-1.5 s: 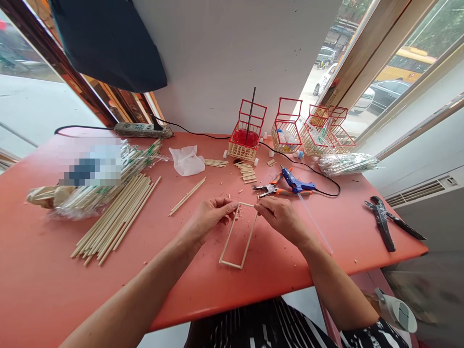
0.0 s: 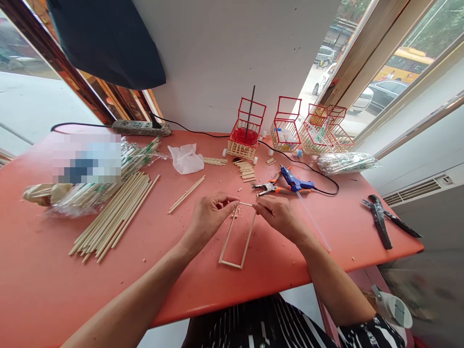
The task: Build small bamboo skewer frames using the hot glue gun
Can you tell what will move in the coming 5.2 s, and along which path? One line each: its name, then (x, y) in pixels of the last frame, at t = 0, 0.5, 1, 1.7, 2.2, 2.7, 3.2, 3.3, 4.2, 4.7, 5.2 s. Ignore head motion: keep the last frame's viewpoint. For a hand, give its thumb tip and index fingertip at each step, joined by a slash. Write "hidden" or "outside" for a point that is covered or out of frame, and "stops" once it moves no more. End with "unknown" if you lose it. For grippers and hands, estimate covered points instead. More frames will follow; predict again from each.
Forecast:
left hand: (238, 200)/(240, 199) (241, 201)/(237, 212) (239, 198)/(237, 211) (240, 199)/(235, 212) (239, 198)/(235, 211) (242, 205)/(234, 214) stops

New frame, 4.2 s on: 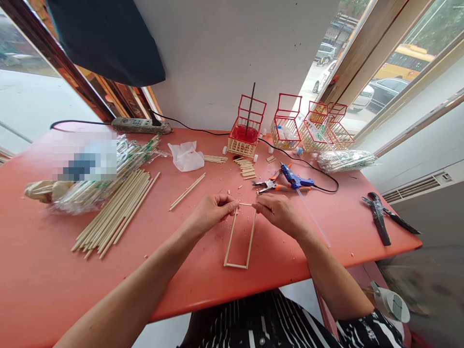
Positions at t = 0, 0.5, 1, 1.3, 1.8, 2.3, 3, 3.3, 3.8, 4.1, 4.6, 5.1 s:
left hand: (242, 201)/(235, 211) (243, 202)/(237, 212) (242, 200)/(237, 211) (242, 201)/(238, 211) (242, 201)/(235, 212) (237, 195)/(233, 207) (234, 194)/(235, 196) (240, 198)/(235, 210) (243, 202)/(235, 213) (241, 200)/(234, 211) (239, 197)/(235, 207) (243, 203)/(238, 212)

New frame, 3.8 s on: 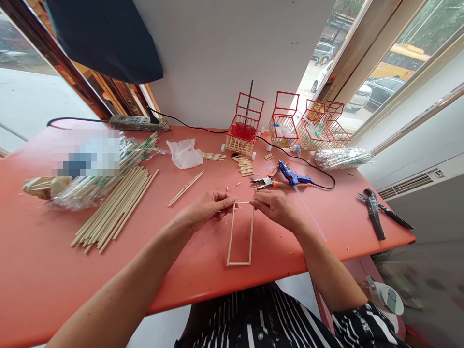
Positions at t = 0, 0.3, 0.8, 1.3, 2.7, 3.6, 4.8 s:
rectangular bamboo skewer frame: (241, 233) (241, 231) (241, 231) (241, 232) (243, 208) (248, 203) (243, 212)
left hand: (241, 197)/(233, 209) (239, 196)/(232, 207) (237, 193)/(233, 203) (241, 199)/(237, 208) (232, 182)/(229, 189) (244, 188)/(243, 186) (256, 204)/(257, 195)
right hand: (251, 201)/(259, 210) (251, 200)/(261, 209) (252, 199)/(261, 209) (251, 200)/(259, 209) (248, 202)/(249, 209) (243, 202)/(248, 208) (318, 187)/(314, 190)

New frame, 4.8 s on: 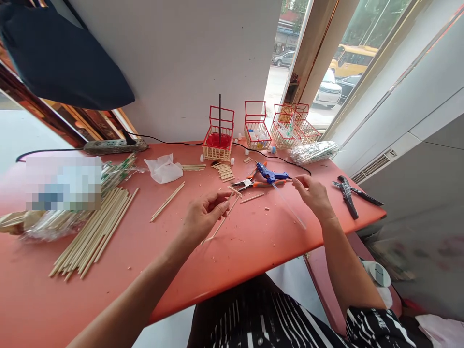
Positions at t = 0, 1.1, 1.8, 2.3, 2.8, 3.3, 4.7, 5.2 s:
rectangular bamboo skewer frame: (221, 213) (216, 207) stops
blue hot glue gun: (268, 175) (277, 154) (252, 180) stops
left hand: (231, 202)/(234, 195) (225, 194)/(226, 191) (216, 189)/(216, 188) (217, 190)/(216, 181) stops
right hand: (292, 179)/(290, 183) (274, 167)/(271, 164) (251, 190)/(247, 195) (253, 190)/(249, 196) (253, 189)/(252, 198) (252, 190)/(252, 199) (254, 191)/(260, 203) (254, 192)/(259, 203)

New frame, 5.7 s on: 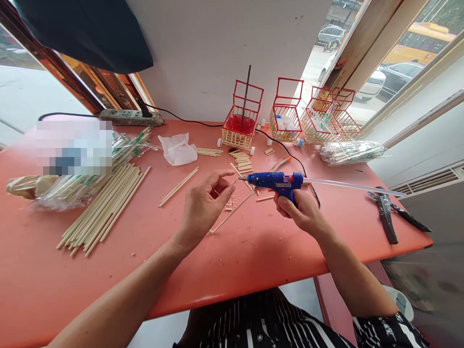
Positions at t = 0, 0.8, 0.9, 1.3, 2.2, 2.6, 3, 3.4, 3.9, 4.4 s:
blue hot glue gun: (278, 182) (279, 181) (279, 181) (280, 181) (319, 157) (291, 178) stops
left hand: (233, 187)/(235, 174) (235, 188)/(236, 174) (236, 188)/(236, 174) (235, 187)/(230, 176) (236, 188)/(234, 175) (236, 189)/(235, 174) (237, 190)/(236, 174) (239, 191)/(237, 174) (242, 190)/(236, 188) (241, 190)/(236, 189)
right hand: (278, 196)/(283, 210) (277, 196)/(282, 208) (278, 196)/(282, 207) (278, 196)/(282, 207) (308, 178)/(308, 167) (304, 186)/(298, 176) (308, 184)/(296, 168) (250, 192)/(250, 188) (251, 191)/(253, 193) (250, 192)/(252, 195)

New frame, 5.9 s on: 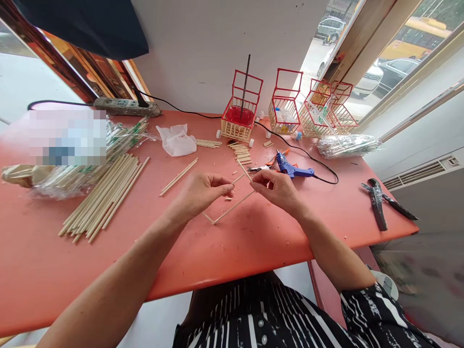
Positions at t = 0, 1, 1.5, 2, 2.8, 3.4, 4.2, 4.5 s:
rectangular bamboo skewer frame: (229, 196) (215, 194) (208, 193) (205, 190) (201, 191) (198, 194) (205, 192) (200, 197)
left hand: (235, 186)/(236, 190) (220, 181)/(219, 187) (212, 179)/(212, 185) (209, 177)/(208, 182) (209, 177)/(209, 182) (208, 177)/(208, 183) (209, 180)/(209, 183) (207, 182)/(209, 186)
right hand: (252, 184)/(253, 186) (249, 163)/(248, 165) (247, 158)/(244, 158) (247, 157)/(246, 159) (219, 173)/(218, 172) (216, 175)/(214, 173) (230, 173)/(230, 172) (213, 185)/(212, 185)

